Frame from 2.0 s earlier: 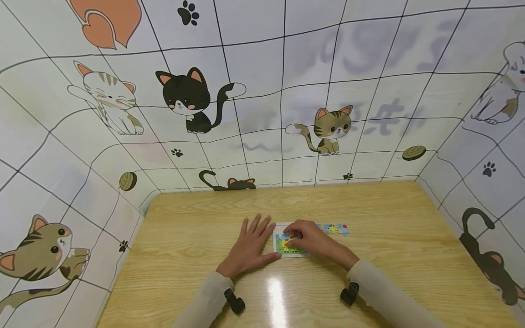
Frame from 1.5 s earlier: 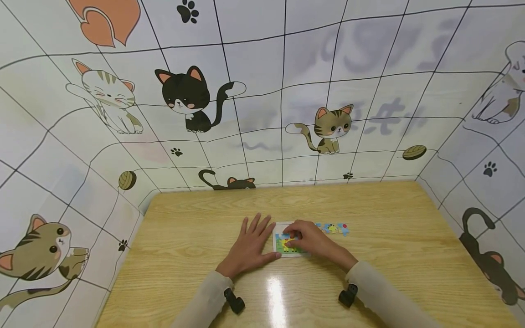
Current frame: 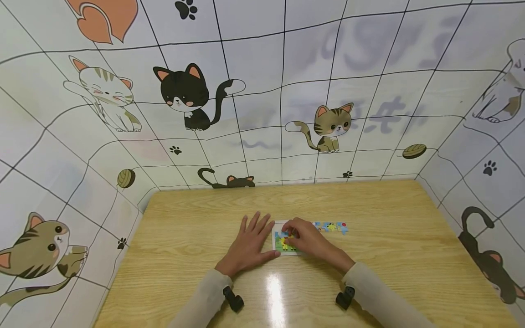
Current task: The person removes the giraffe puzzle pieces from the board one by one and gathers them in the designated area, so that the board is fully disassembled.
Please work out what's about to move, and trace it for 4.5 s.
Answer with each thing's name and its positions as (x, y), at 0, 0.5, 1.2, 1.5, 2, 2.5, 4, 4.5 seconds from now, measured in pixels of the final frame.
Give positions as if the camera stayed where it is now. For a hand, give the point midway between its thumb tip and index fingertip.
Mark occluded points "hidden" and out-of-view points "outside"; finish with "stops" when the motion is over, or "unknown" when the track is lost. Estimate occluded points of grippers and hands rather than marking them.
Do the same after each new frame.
blue puzzle piece with green and yellow edge: (280, 236) (280, 237) (290, 233) (300, 234) (312, 235) stops
right hand: (287, 237) (287, 235) (300, 232) (309, 232) (320, 234) stops

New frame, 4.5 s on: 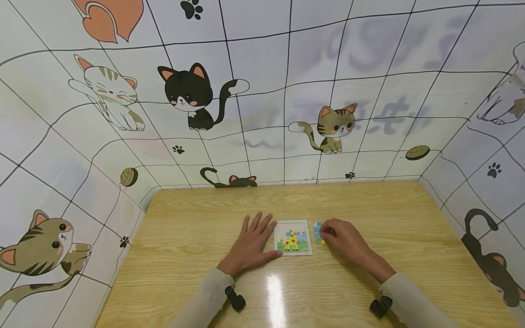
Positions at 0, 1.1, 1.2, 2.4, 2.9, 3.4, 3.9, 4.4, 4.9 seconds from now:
right hand: (324, 235) (302, 236) (301, 237) (299, 240) (298, 240) (299, 240) (298, 239) (299, 236) (301, 233)

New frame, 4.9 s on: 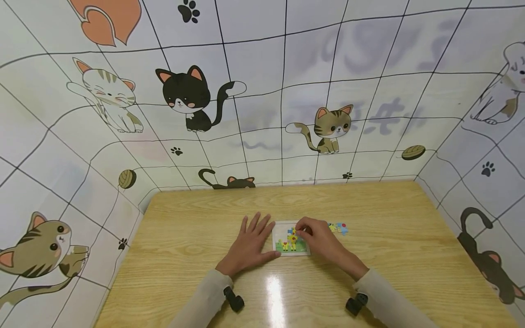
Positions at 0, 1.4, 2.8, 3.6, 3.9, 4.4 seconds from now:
yellow giraffe body puzzle piece: (293, 236) (325, 232) (330, 237) stops
right hand: (299, 233) (334, 228) (336, 234) stops

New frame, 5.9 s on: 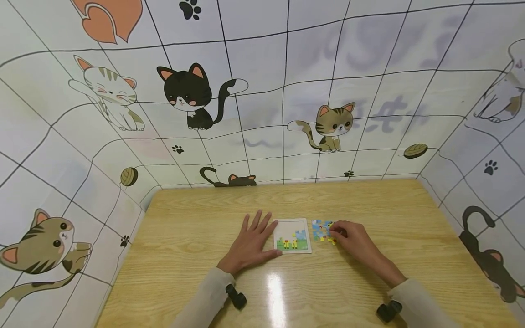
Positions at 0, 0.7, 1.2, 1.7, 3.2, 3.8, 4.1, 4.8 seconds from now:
right hand: (333, 234) (313, 238) (302, 238) (294, 239) (287, 247) stops

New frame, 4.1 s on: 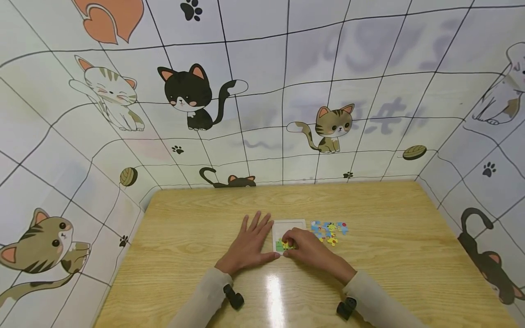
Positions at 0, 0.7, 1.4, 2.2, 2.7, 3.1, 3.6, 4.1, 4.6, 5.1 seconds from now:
green grass corner puzzle piece: (281, 246) (280, 245) (285, 243) (306, 242) (317, 245) stops
right hand: (286, 249) (287, 246) (291, 241) (315, 239) (325, 244) stops

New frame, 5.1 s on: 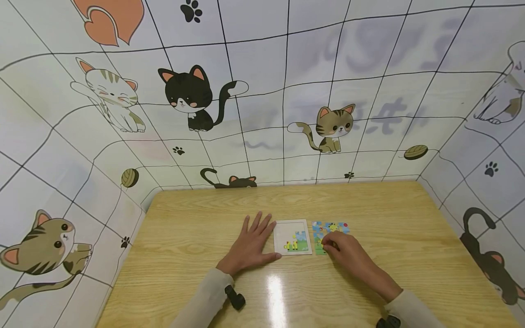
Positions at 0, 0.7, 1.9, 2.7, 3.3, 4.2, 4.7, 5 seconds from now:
light blue sky puzzle piece: (301, 235) (301, 235) (298, 236) (300, 237) (301, 237) (311, 232) (330, 228) (342, 230)
right hand: (326, 247) (325, 247) (302, 246) (304, 237) (305, 237) (316, 230) (339, 225) (349, 228)

